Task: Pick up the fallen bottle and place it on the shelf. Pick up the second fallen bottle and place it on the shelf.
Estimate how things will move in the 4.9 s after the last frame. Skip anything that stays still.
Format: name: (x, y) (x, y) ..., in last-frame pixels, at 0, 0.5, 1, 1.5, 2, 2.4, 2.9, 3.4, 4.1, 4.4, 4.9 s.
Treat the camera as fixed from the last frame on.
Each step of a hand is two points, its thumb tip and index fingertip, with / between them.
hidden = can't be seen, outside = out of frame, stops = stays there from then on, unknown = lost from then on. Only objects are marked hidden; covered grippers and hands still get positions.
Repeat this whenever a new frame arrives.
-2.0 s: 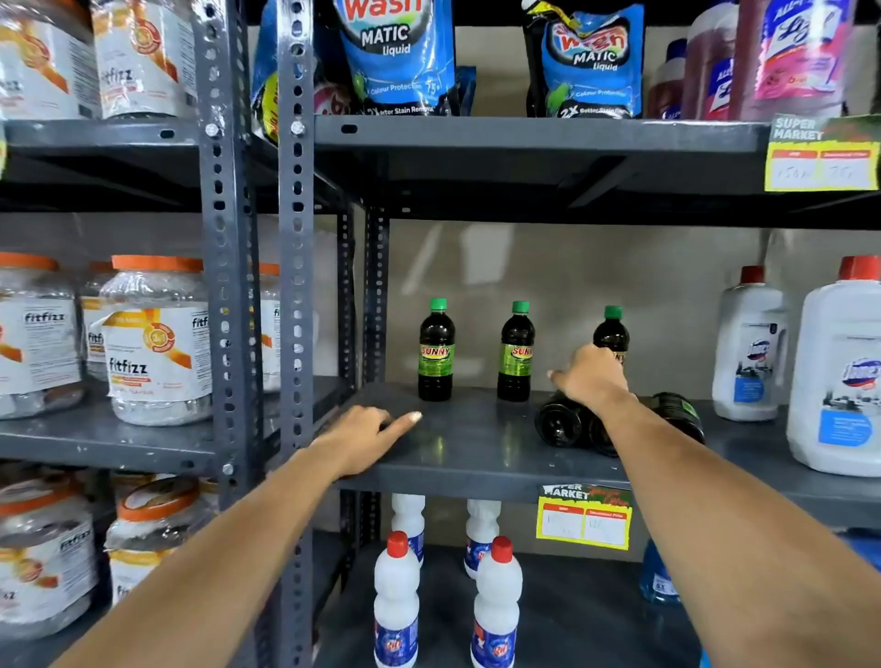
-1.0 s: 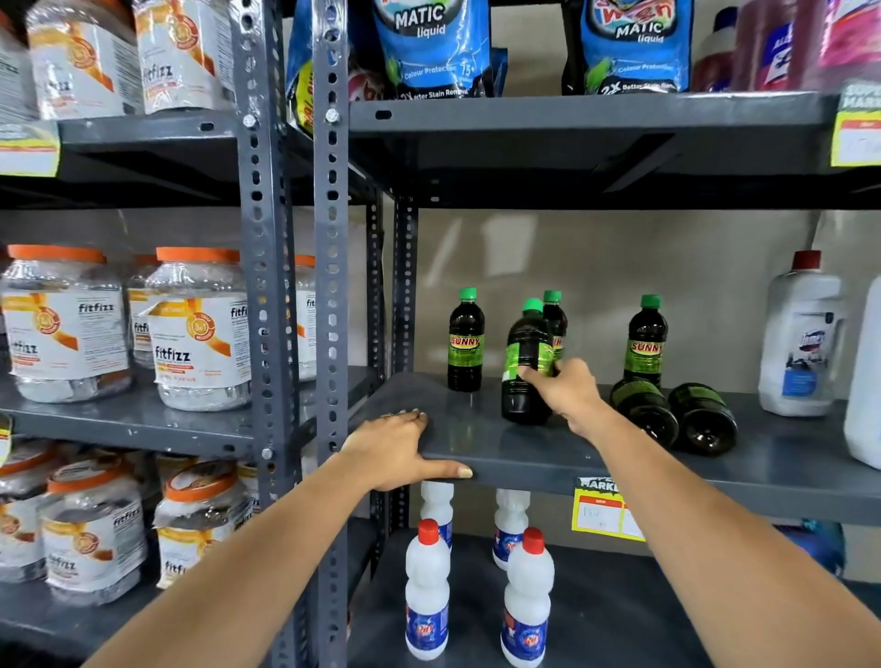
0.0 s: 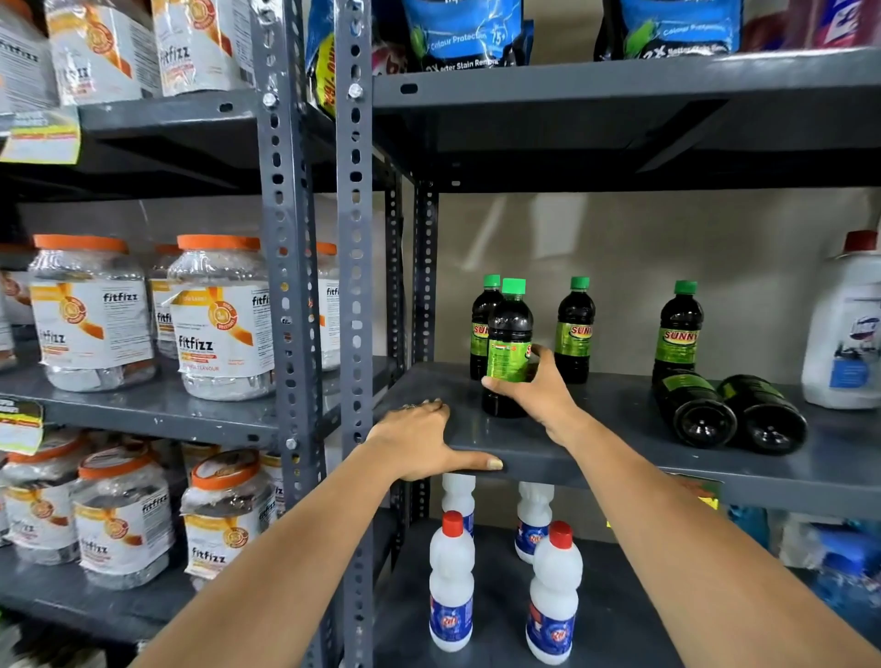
dark Sunny bottle with green cap: (508, 350) (505, 349) (490, 347) stops
dark Sunny bottle with green cap: (691, 405) (691, 405) (691, 405) (691, 405) (691, 405) (702, 403) (644, 361) (604, 353) (594, 352) stops
dark Sunny bottle with green cap: (760, 410) (760, 410) (760, 410) (760, 410) (760, 410) (760, 410) (760, 410) (760, 410) (760, 410) (760, 410) (784, 416)
left hand: (497, 463)/(444, 403) (498, 464)/(449, 404) (498, 462)/(446, 403) (496, 464)/(449, 404) (507, 468)/(478, 417) (590, 487)/(559, 414) (599, 490)/(553, 409) (600, 487)/(553, 408) (597, 487)/(552, 407) (597, 488)/(551, 407) (630, 488)/(600, 422)
right hand: (487, 379)/(525, 348) (506, 383)/(511, 352) (487, 384)/(503, 358) (491, 386)/(500, 363) (627, 323)/(627, 323) (660, 382)/(703, 373) (623, 355)/(647, 369) (588, 389)/(609, 365) (574, 393)/(604, 363) (573, 394)/(602, 365) (721, 372)/(779, 375)

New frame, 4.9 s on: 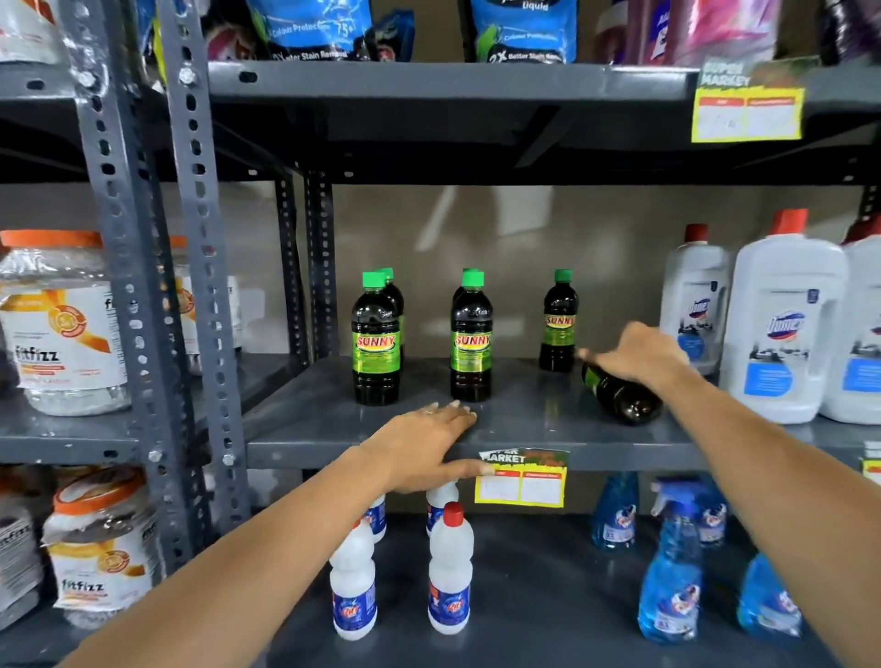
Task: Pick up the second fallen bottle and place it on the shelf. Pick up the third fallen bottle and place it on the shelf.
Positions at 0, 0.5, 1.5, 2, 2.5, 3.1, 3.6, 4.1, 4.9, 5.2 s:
dark Sunny bottle with green cap: (618, 388) (599, 350) (589, 339) (585, 339) (586, 338) (583, 337) (598, 348) stops
left hand: (490, 465)/(475, 405) (558, 465)/(528, 399) (559, 465)/(527, 400) (558, 463)/(529, 399) (573, 444)/(529, 408) (497, 379)/(464, 367) (505, 395)/(472, 378) (506, 396)/(471, 378) (408, 437)/(360, 404) (373, 475)/(327, 402)
right hand: (577, 353)/(626, 352) (581, 345)/(608, 361) (570, 372)/(599, 347) (566, 377)/(596, 348) (565, 381)/(599, 350) (567, 381)/(594, 355) (582, 396)/(613, 366) (584, 398)/(614, 369) (527, 382)/(537, 363) (399, 398)/(412, 376)

